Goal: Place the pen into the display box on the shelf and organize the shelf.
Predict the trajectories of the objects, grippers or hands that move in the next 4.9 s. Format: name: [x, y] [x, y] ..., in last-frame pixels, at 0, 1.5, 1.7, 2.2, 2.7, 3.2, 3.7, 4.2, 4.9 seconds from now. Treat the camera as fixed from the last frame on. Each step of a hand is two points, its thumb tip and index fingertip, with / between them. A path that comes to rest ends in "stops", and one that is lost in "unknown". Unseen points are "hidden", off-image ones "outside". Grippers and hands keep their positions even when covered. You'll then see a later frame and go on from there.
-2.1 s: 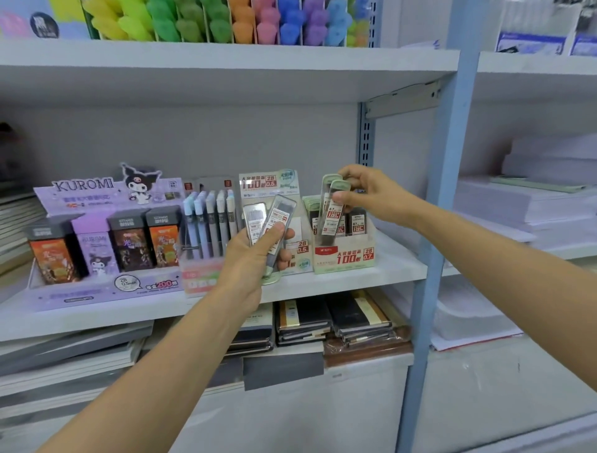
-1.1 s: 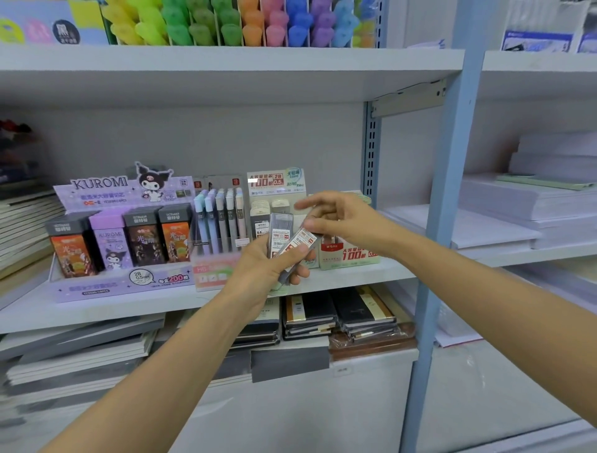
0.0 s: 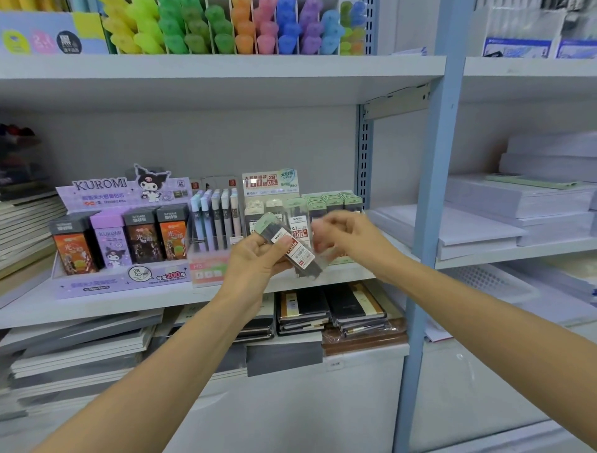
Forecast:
pink pen: hidden hidden hidden outside outside outside outside outside [196, 399]
light blue pen: hidden hidden hidden outside outside outside outside outside [231, 383]
left hand: [289, 238]/[292, 233] [316, 269]/[320, 224] [317, 269]/[320, 222] [261, 394]/[271, 375] outside outside outside outside [235, 416]/[222, 413]
right hand: [311, 225]/[306, 228] [335, 209]/[339, 197] [336, 211]/[338, 198] [275, 356]/[276, 359] outside outside outside outside [238, 340]/[233, 331]

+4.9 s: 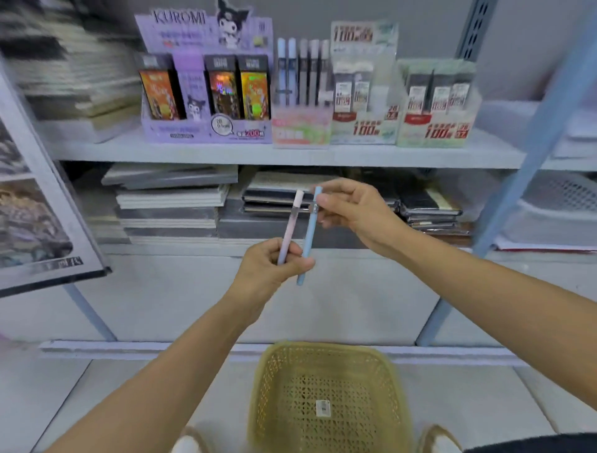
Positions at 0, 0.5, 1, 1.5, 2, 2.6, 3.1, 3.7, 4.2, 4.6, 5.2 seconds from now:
pink pen: [289, 230] [288, 63] [250, 64] [261, 70] [257, 72] [288, 62] [314, 30] [295, 64] stops
light blue pen: [310, 234] [380, 5] [299, 54] [292, 58] [282, 69] stops
left hand: [310, 262]/[299, 257] [287, 79]/[296, 84] [254, 82]/[262, 85] [264, 89]/[270, 86] [261, 87]/[267, 88] [292, 80]/[290, 73] [274, 118]/[280, 74] [274, 121]/[281, 74] [273, 122]/[280, 74] [273, 123]/[280, 75] [287, 135]/[291, 80]
right hand: [318, 199]/[313, 192] outside [312, 24]/[307, 21] [295, 21]/[291, 21] [282, 38]/[284, 34] [298, 18]/[292, 19] outside [288, 23]/[300, 23] [285, 27]/[293, 30] [286, 34]/[287, 5] [332, 56]/[333, 24]

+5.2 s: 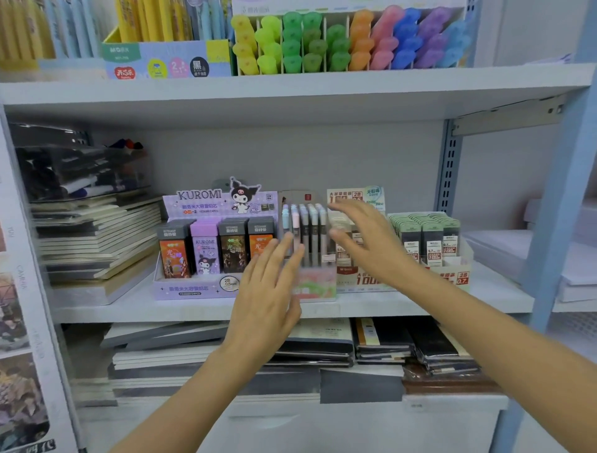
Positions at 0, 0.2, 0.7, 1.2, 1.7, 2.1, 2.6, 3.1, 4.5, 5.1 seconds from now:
left hand: [293, 295]/[295, 248] [316, 296]/[311, 250] [330, 278]/[320, 238] [348, 261]/[332, 228] [381, 287]/[379, 247] [368, 284]/[371, 253] [418, 268]/[399, 225] [424, 238]/[397, 207] [321, 275]/[309, 231] [200, 246]/[188, 215]
right hand: [330, 228]/[329, 202] [353, 271]/[352, 245] [346, 252]/[342, 217] [372, 231]/[370, 210] [439, 233]/[444, 207] [433, 273]/[442, 269] [474, 231]/[477, 206] [460, 211]/[449, 200] [334, 240]/[330, 216] [244, 230]/[246, 223]

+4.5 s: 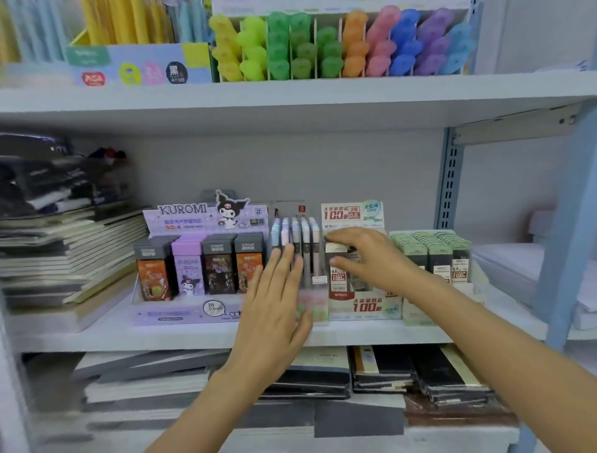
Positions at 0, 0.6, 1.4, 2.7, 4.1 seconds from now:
left hand: [313, 302]/[300, 252] [181, 267]/[169, 232] [175, 264]/[162, 228] [243, 299]/[244, 272] [242, 276]/[238, 238]
right hand: [328, 260]/[324, 232] [230, 249]/[233, 240] [188, 251]/[185, 225] [294, 263]/[296, 236] [306, 210]/[303, 183]

